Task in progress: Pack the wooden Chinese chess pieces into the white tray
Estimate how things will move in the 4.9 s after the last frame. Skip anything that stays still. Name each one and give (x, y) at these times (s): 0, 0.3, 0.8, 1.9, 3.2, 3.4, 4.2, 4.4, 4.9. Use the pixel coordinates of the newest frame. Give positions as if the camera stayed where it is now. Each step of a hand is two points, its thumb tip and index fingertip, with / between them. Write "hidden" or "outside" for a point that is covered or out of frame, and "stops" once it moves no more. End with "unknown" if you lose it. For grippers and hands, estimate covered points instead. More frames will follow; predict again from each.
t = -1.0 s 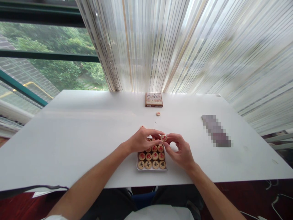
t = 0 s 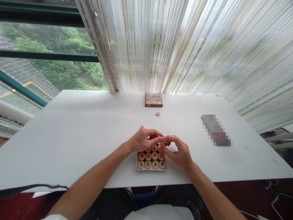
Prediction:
round wooden chess piece with red character: (163, 140) (162, 140) (162, 140) (162, 165) stops
round wooden chess piece with red character: (142, 127) (142, 127) (142, 127) (142, 127) (142, 127) (141, 128) (150, 130) (151, 131) (156, 129)
left hand: (162, 140)/(164, 138) (162, 141)/(166, 137) (160, 140)/(162, 139) (158, 141)/(159, 141) (147, 134)/(146, 128) (143, 130)/(145, 127) (149, 132)/(151, 130) (149, 133)/(153, 131) (151, 135)/(154, 132)
right hand: (164, 144)/(164, 141) (164, 145)/(165, 138) (164, 144)/(164, 140) (164, 164)/(164, 165) (169, 165)/(166, 166) (169, 164)/(166, 166) (157, 130)/(158, 128) (153, 132)/(155, 131) (159, 131)/(156, 126)

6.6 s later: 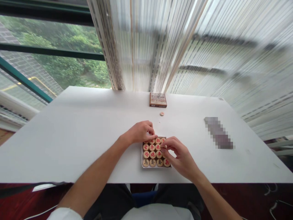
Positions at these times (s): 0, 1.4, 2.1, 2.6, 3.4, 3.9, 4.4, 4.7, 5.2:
round wooden chess piece with red character: (163, 145) (164, 157) (159, 162) stops
round wooden chess piece with red character: (153, 132) (153, 132) (153, 132) (153, 132) (153, 132) (153, 132) (153, 132) (153, 131) (153, 125)
left hand: (157, 136)/(153, 138) (160, 152)/(158, 136) (153, 129)/(151, 130) (153, 130)/(151, 130) (153, 129)/(152, 130) (154, 132)/(153, 131) (154, 132)/(154, 129) (154, 133)/(154, 130) (153, 128)/(153, 124)
right hand: (164, 149)/(162, 148) (165, 157)/(163, 158) (159, 161)/(160, 164) (160, 160)/(159, 163) (167, 169)/(162, 167) (167, 170)/(161, 167) (173, 162)/(168, 162) (169, 135)/(165, 136) (159, 125)/(159, 124)

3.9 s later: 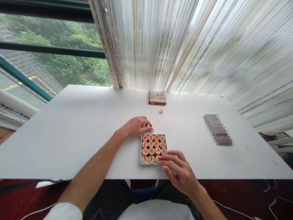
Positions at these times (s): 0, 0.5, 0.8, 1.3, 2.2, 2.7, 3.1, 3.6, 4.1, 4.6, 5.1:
round wooden chess piece with red character: (152, 130) (152, 130) (152, 128) (152, 122) (156, 122) (156, 121) (156, 121) (156, 120) (155, 121) (155, 123) (153, 120)
left hand: (153, 129)/(152, 128) (154, 129)/(153, 126) (153, 130)/(153, 128) (153, 125)/(153, 122) (155, 126)/(157, 121) (155, 125)/(157, 120) (156, 122)/(156, 120) (156, 123)/(156, 118) (157, 125)/(154, 121) (158, 126)/(155, 124) (156, 123)/(154, 120)
right hand: (166, 166)/(160, 163) (172, 158)/(167, 158) (168, 132)/(163, 133) (158, 122)/(158, 122) (157, 125)/(159, 122) (157, 125)/(158, 122) (158, 124)/(158, 122) (158, 123)/(157, 121) (163, 120)/(161, 117) (160, 120)/(160, 110) (163, 117)/(159, 114)

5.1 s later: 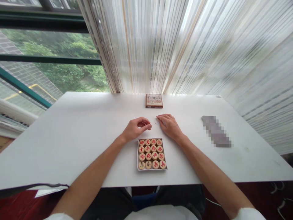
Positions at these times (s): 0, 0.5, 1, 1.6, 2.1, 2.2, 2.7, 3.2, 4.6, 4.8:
round wooden chess piece with red character: (149, 125) (148, 122) (149, 123) (149, 148) (150, 164) stops
round wooden chess piece with red character: (158, 117) (161, 119) (160, 121) (161, 121) (161, 120) (161, 120) (161, 120) (161, 121) (156, 121) (156, 122)
left hand: (152, 127)/(150, 125) (151, 125)/(151, 120) (151, 127)/(151, 121) (151, 152)/(152, 148) (153, 168)/(154, 167) (153, 168)/(154, 168) (152, 164)/(150, 162) (151, 165)/(143, 159) (154, 124)/(154, 122) (154, 124)/(154, 121)
right hand: (161, 121)/(156, 117) (160, 121)/(158, 117) (157, 123)/(160, 121) (158, 122)/(162, 121) (158, 122)/(162, 120) (158, 122)/(162, 121) (158, 122)/(162, 121) (158, 122)/(162, 121) (157, 125)/(155, 118) (156, 126)/(154, 120)

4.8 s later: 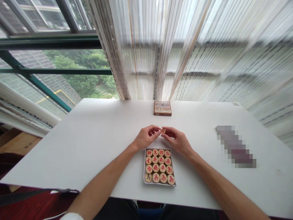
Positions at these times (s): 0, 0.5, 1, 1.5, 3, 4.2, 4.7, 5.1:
round wooden chess piece with red character: (163, 131) (162, 133) (162, 132) (162, 132) (165, 133) (167, 133) (163, 137) (161, 139)
white square tray: (159, 167) (159, 167) (159, 167) (159, 167) (159, 167) (159, 165) (159, 153) (157, 153)
left hand: (162, 133)/(162, 129) (163, 132)/(162, 131) (163, 133)/(162, 132) (163, 135)/(163, 131) (161, 140)/(162, 137) (158, 147)/(159, 148) (155, 137)/(154, 139) (152, 158)/(157, 139)
right hand: (163, 135)/(162, 129) (163, 137)/(164, 131) (163, 137)/(164, 134) (164, 136)/(164, 133) (165, 134)/(164, 131) (166, 134)/(167, 132) (164, 139)/(165, 137) (161, 144)/(162, 138)

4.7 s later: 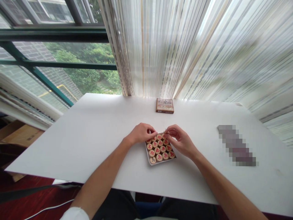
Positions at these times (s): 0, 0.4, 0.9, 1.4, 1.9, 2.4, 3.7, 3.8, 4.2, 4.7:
round wooden chess piece with red character: (166, 133) (164, 135) (160, 140) (160, 135) (159, 137) (158, 136) (152, 152) stops
left hand: (157, 133)/(156, 135) (154, 153)/(159, 135) (154, 149)/(158, 135) (160, 138)/(158, 135) (158, 139)/(161, 135) (156, 141)/(155, 139) (153, 142)/(150, 132) (153, 144)/(150, 133) (153, 144)/(149, 134) (154, 140)/(149, 135)
right hand: (166, 135)/(167, 133) (163, 139)/(165, 134) (161, 145)/(160, 143) (164, 137)/(161, 136) (163, 139)/(163, 137) (159, 156)/(157, 134) (157, 155)/(154, 154) (157, 157)/(155, 157) (158, 154)/(151, 154) (157, 157)/(150, 156)

